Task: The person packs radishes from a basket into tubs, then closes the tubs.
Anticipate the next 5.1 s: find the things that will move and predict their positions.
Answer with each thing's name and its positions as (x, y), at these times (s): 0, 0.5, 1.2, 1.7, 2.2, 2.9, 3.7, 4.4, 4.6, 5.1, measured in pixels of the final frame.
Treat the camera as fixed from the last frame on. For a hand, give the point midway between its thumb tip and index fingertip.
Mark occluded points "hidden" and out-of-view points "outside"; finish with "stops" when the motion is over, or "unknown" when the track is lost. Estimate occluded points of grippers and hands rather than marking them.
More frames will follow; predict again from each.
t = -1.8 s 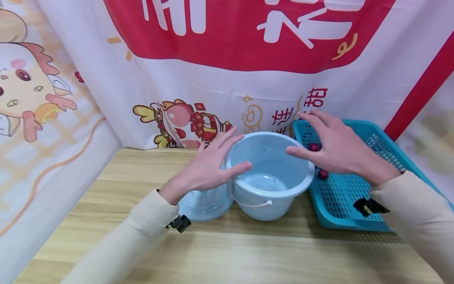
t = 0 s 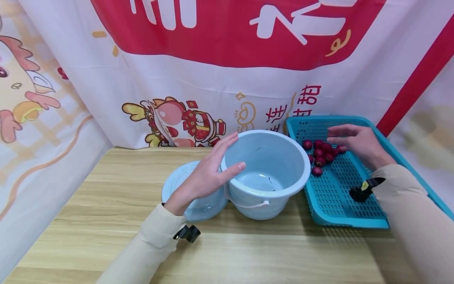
red radish: (329, 158) (329, 158) (329, 158) (328, 158) (328, 157) (327, 151) (316, 135) (303, 130) (299, 133) (293, 137)
right hand: (323, 132) (323, 140) (328, 151) (327, 155) (326, 154) (325, 147) (313, 131) (302, 130) (299, 132) (293, 135)

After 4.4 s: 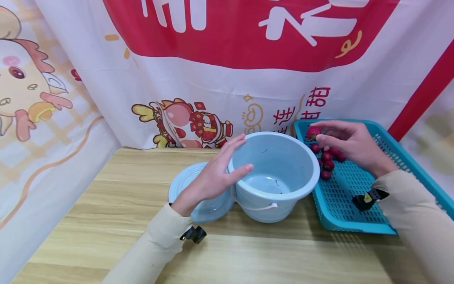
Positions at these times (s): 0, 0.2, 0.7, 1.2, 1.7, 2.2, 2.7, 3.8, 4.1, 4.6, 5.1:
red radish: (314, 132) (310, 135) (304, 139) (295, 146) (291, 152) (290, 152) (275, 180) stops
right hand: (311, 132) (308, 134) (302, 137) (293, 147) (290, 154) (289, 154) (289, 154) (311, 129) (318, 127) (324, 130) (328, 143)

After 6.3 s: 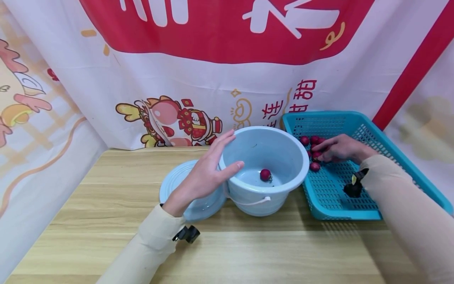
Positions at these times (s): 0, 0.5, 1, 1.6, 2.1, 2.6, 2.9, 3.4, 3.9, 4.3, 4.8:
red radish: (317, 156) (317, 151) (313, 137) (303, 122) (285, 120) (269, 130) (267, 136) (269, 141) (267, 142) (244, 173) (244, 173)
right hand: (313, 152) (313, 146) (309, 131) (302, 118) (286, 116) (269, 128) (267, 135) (268, 142) stops

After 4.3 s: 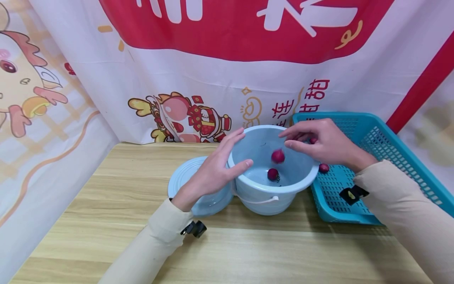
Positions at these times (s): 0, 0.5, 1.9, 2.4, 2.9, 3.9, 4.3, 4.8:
red radish: (323, 168) (323, 168) (323, 168) (323, 168) (323, 168) (323, 165) (325, 153) (330, 139)
right hand: (279, 143) (280, 141) (326, 143) (321, 157) (319, 164) (318, 164) (321, 152) (324, 136)

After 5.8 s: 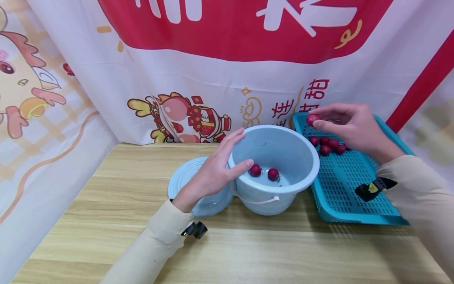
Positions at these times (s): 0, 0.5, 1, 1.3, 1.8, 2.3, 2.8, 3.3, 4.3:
red radish: (312, 120) (293, 127) (281, 135) (280, 137) (279, 139) (278, 142) (262, 179) stops
right hand: (308, 118) (288, 127) (276, 136) (276, 138) (274, 140) (274, 143) (275, 143) (277, 138) (323, 125)

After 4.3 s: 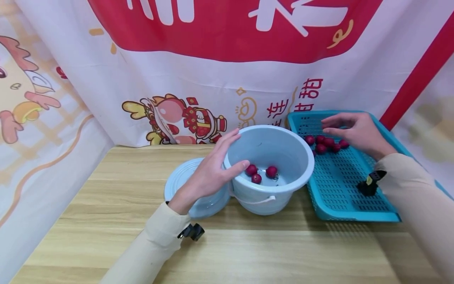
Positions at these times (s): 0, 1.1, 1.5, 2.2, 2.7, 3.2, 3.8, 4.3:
red radish: (329, 143) (329, 143) (329, 143) (328, 142) (327, 136) (322, 127) (316, 123) (302, 122)
right hand: (318, 125) (326, 137) (326, 139) (324, 142) (322, 135) (317, 125) (311, 120) (299, 121)

